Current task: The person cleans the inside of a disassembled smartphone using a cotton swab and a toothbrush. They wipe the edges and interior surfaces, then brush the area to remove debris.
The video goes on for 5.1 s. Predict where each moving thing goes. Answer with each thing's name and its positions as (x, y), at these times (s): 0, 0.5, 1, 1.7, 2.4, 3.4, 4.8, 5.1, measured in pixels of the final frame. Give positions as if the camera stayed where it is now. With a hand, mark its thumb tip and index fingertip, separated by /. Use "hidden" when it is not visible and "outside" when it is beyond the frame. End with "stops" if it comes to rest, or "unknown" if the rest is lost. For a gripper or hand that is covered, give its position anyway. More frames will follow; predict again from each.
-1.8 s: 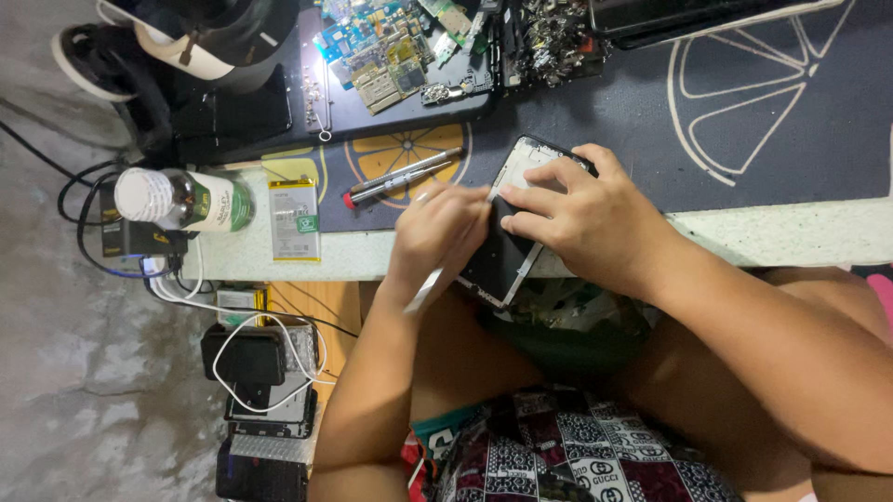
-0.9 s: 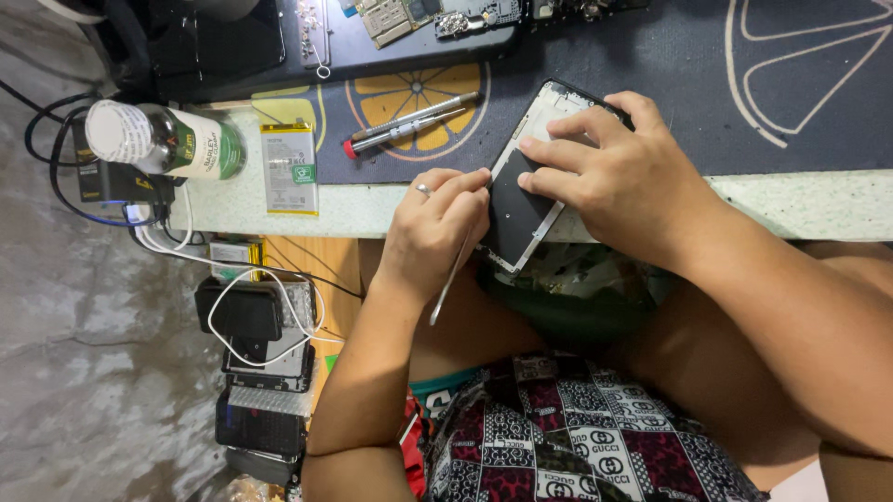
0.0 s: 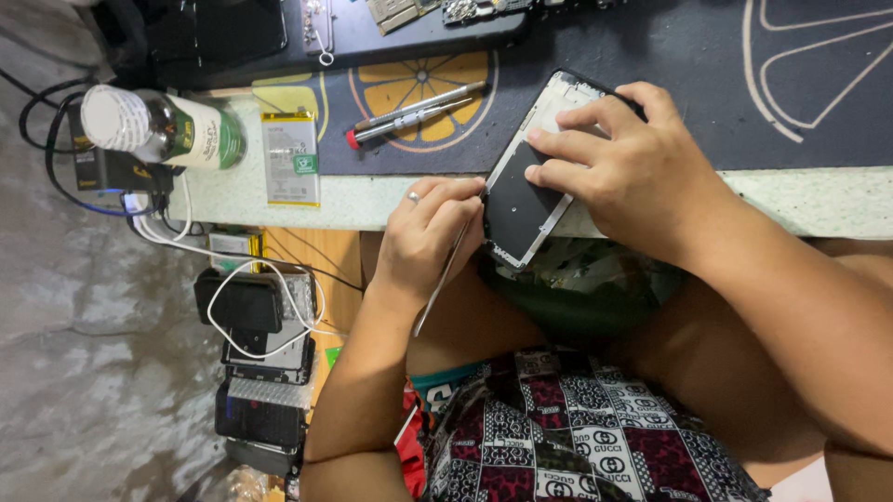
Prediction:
thin silvery swab-like stick tool: (444, 273) (449, 269) (453, 275) (489, 245) (482, 248) (479, 234) (489, 233) (486, 231)
left hand: (480, 208)/(473, 203) (480, 211)/(479, 204) (480, 214)/(474, 207) (504, 188)/(503, 177) (502, 187)/(503, 178) (509, 177)/(506, 171) (515, 169)/(516, 153) (509, 172)/(506, 165)

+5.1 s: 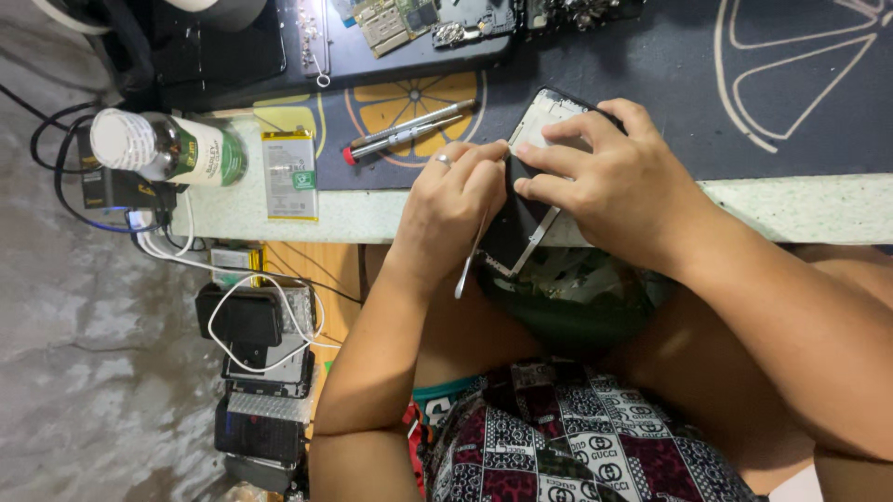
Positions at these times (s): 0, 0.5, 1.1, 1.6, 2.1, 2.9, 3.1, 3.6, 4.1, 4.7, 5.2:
thin silvery swab-like stick tool: (476, 240) (486, 237) (491, 214) (489, 210) (482, 211) (498, 181) (479, 201) (485, 197) (511, 171) (507, 170) (501, 181)
left hand: (498, 183)/(494, 177) (500, 179)/(502, 165) (508, 158)/(510, 145) (514, 159)/(510, 146) (509, 161)/(504, 147) (529, 135)/(529, 109) (511, 153)/(504, 149) (516, 137)/(510, 136) (524, 124)/(516, 124) (527, 129)/(518, 127) (525, 125)/(515, 132)

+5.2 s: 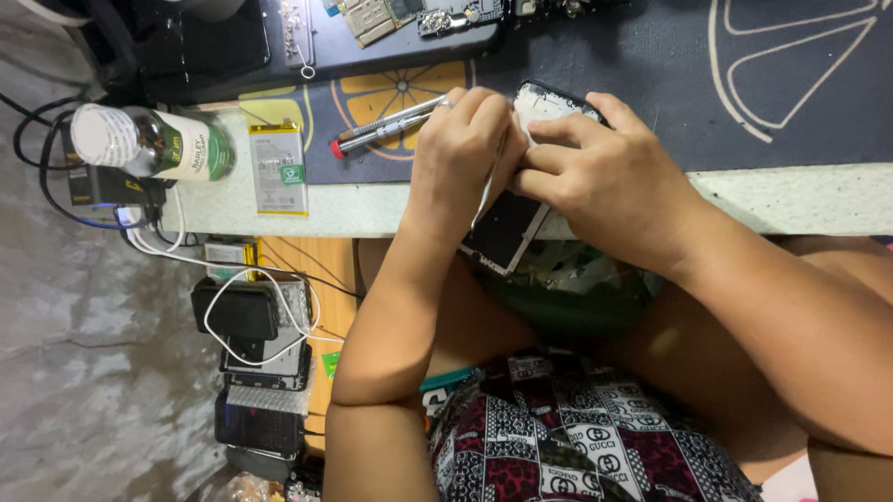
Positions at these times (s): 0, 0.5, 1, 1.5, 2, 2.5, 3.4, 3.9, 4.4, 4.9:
thin silvery swab-like stick tool: (491, 174) (437, 241) (457, 254) stops
left hand: (514, 117)/(504, 124) (486, 178)/(473, 168) (494, 195)/(498, 181) (496, 193)/(499, 176) stops
right hand: (548, 181)/(525, 179) (553, 185)/(510, 177) (535, 127)/(526, 106) (549, 101)/(544, 101) (554, 90)/(552, 94) (537, 99)/(542, 98) (534, 105)/(542, 87) (540, 76)/(535, 78) (550, 88)/(551, 91) (544, 62)/(560, 58)

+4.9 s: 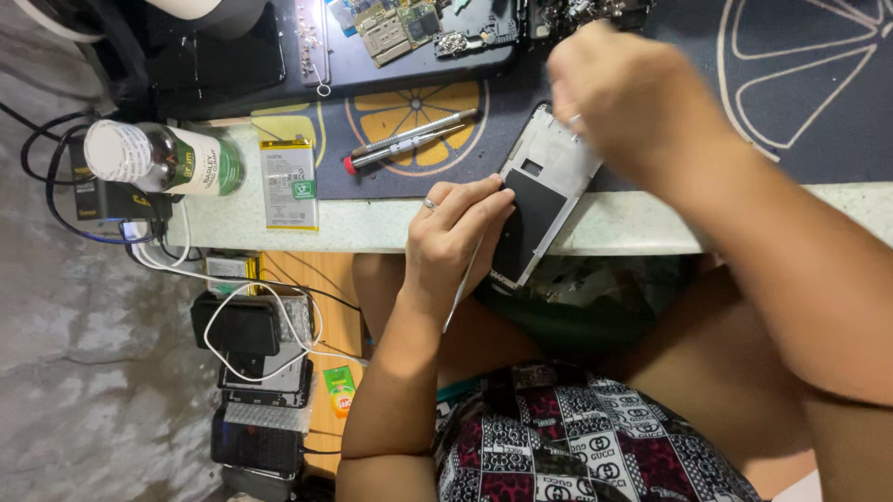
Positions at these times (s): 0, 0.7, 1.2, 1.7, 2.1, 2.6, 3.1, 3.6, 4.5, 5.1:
disassembled smartphone frame: (544, 194) (536, 196) (532, 194) (513, 201) (505, 190) (510, 194) (506, 199) (510, 196) stops
thin silvery swab-like stick tool: (466, 276) (462, 277) (447, 267) (364, 131) (375, 138) stops
green toothbrush: hidden hidden hidden hidden hidden hidden hidden (344, 175) (394, 245) (438, 189)
left hand: (507, 205)/(507, 191) (492, 206)/(492, 191) (491, 201)/(484, 191) (384, 131)/(339, 131) (383, 114)/(378, 112) outside unknown
right hand: (558, 82)/(574, 79) (526, 183)/(524, 156) (559, 159)/(536, 140) (548, 245)/(532, 186) (526, 242)/(522, 167) (530, 242)/(523, 170) (525, 237)/(525, 174) (526, 236)/(500, 179) (523, 239)/(496, 181) (536, 212)/(497, 172)

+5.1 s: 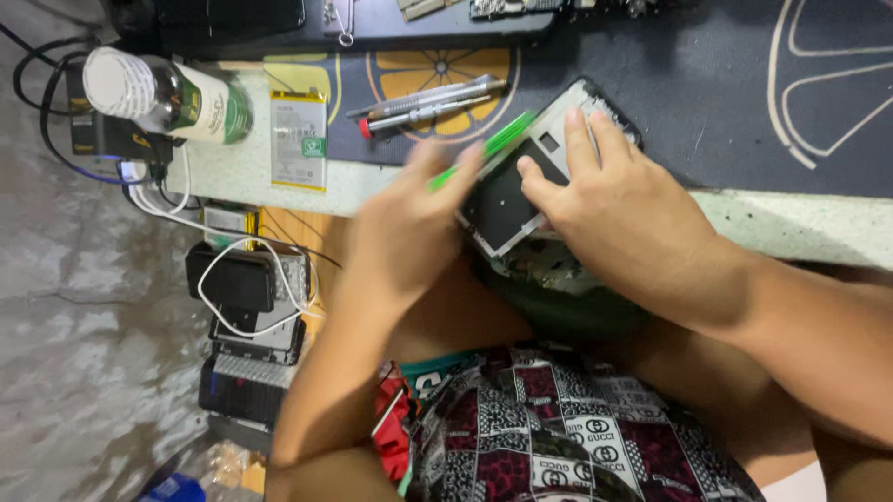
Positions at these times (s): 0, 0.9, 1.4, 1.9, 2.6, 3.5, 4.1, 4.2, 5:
disassembled smartphone frame: (543, 169) (557, 152) (558, 148) (546, 168) (546, 171) (532, 174) (541, 174) stops
thin silvery swab-like stick tool: (423, 95) (423, 95) (423, 95) (423, 95) (423, 95) (423, 95) (434, 99) (437, 99) (407, 195)
green toothbrush: (467, 162) (516, 75) (542, 71) (405, 242) (332, 216) (393, 93) stops
left hand: (443, 203)/(473, 145) (516, 134)/(557, 102) (515, 132)/(545, 99) (389, 286)/(415, 230) (323, 239)/(353, 199) (431, 122)/(429, 106) (399, 111)/(410, 101) (396, 113)/(401, 112) (446, 170)/(446, 156)
right hand: (566, 196)/(531, 150) (554, 197)/(565, 182) (552, 204)/(569, 211) (558, 217)/(550, 190) (561, 205)/(540, 169) (549, 220)/(511, 162) (554, 214)/(515, 158) (555, 215)/(515, 158) (547, 222)/(509, 162)

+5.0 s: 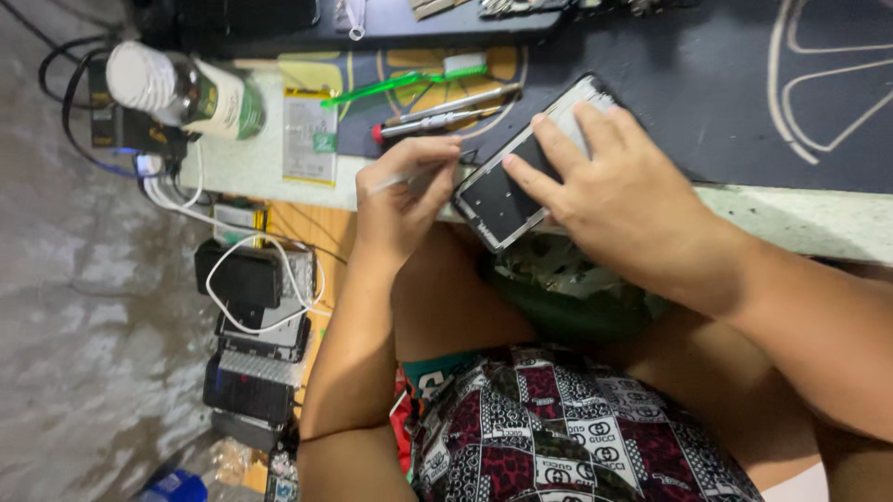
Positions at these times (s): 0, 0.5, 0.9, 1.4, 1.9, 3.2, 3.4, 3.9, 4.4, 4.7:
thin silvery swab-like stick tool: (416, 173) (410, 269) (420, 276) (441, 277) (500, 218) (524, 207) (458, 260) (467, 220) (495, 193) (432, 252)
left hand: (452, 161)/(451, 147) (452, 220)/(442, 210) (450, 230)/(440, 228) (457, 233)/(453, 224) (508, 183)/(509, 170) (529, 172)/(529, 152) (469, 218)/(463, 210) (487, 181)/(482, 173) (506, 169)/(506, 149) (456, 208)/(445, 206)
right hand: (550, 212)/(513, 152) (542, 219)/(508, 157) (541, 220)/(509, 158) (545, 214)/(507, 158) (553, 219)/(536, 163) (542, 223)/(544, 170) (545, 219)/(532, 171) (541, 220)/(529, 171) (543, 219)/(536, 170) (542, 219)/(528, 170)

